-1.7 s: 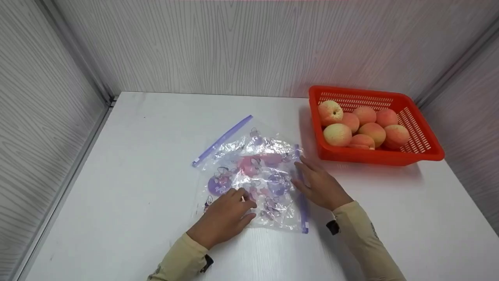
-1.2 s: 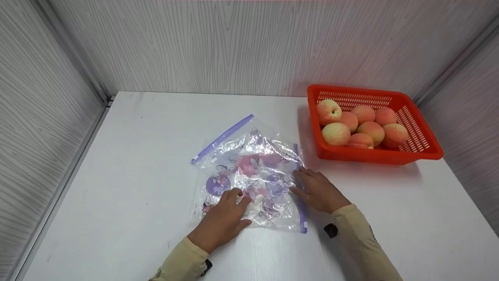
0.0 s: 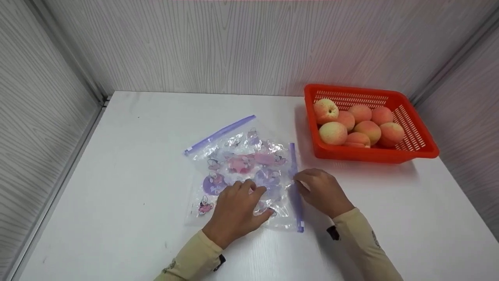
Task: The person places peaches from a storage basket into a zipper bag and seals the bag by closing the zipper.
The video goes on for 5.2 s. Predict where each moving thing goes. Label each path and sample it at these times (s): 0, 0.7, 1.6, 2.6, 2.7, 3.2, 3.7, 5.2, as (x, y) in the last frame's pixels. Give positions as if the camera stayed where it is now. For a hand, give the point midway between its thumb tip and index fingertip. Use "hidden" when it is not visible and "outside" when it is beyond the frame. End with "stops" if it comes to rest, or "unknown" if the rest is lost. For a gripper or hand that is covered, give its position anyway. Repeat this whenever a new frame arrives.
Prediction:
clear printed zipper bag with purple seal: (237, 162) (233, 163) (240, 168) (250, 173) (249, 174) (246, 169) (241, 165) (235, 168)
left hand: (265, 197) (259, 188) (238, 197) (217, 194) (216, 194) (194, 173) (188, 153) (274, 193)
right hand: (290, 179) (282, 174) (291, 164) (295, 154) (297, 152) (295, 161) (295, 171) (279, 161)

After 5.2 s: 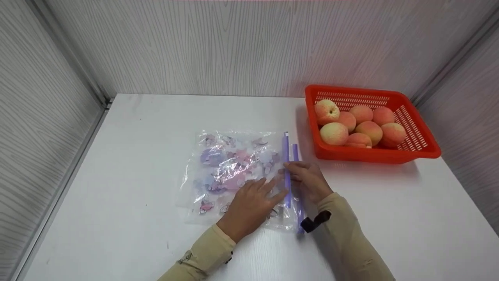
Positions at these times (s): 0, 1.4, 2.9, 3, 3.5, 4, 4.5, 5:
clear printed zipper bag with purple seal: (236, 169) (234, 171) (246, 178) (249, 176) (249, 167) stops
left hand: (275, 194) (280, 152) (257, 147) (248, 144) (225, 142) (225, 142) (240, 148) (245, 143)
right hand: (280, 161) (281, 149) (279, 153) (281, 153) (296, 150) (295, 149) (290, 149) (313, 129)

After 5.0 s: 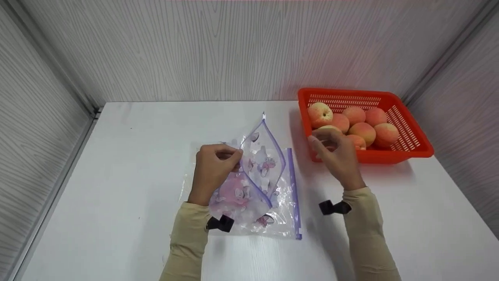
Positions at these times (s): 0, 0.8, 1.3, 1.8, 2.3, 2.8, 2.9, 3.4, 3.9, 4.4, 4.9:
clear printed zipper bag with purple seal: (246, 175) (242, 177) (242, 177) (241, 178) (240, 179) stops
pale yellow peach: (329, 133) (327, 136) (336, 127) (321, 121) (301, 123) (278, 132) (274, 134) (269, 137) (261, 142) (263, 147) (260, 157)
right hand: (307, 133) (321, 132) (331, 120) (320, 115) (301, 117) (280, 128) (278, 130) (271, 135) (263, 138) (264, 142) (267, 141)

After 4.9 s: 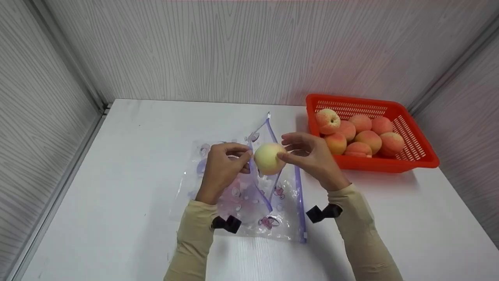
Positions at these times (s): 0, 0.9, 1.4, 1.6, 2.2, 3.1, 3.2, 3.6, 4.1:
clear printed zipper bag with purple seal: (245, 181) (238, 173) (246, 165) (249, 162) (249, 159) (253, 164) (253, 165) (260, 162) (262, 161)
pale yellow peach: (270, 158) (243, 178) (234, 172) (239, 167) (244, 170) (232, 188) stops
left hand: (250, 149) (246, 146) (233, 137) (232, 137) (228, 129) (223, 138) (226, 141) (237, 135) (238, 138)
right hand: (276, 144) (272, 173) (277, 158) (278, 146) (286, 127) (303, 133) (303, 134) (308, 135) (308, 135)

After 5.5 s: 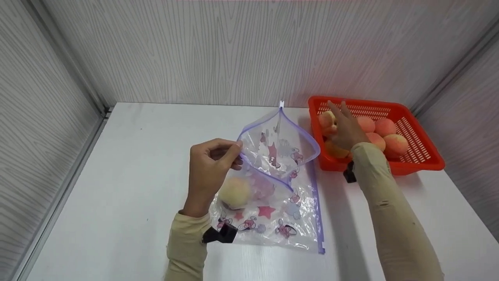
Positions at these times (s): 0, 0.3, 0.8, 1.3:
pink and cream peach: (328, 122) (328, 122) (329, 121) (342, 115)

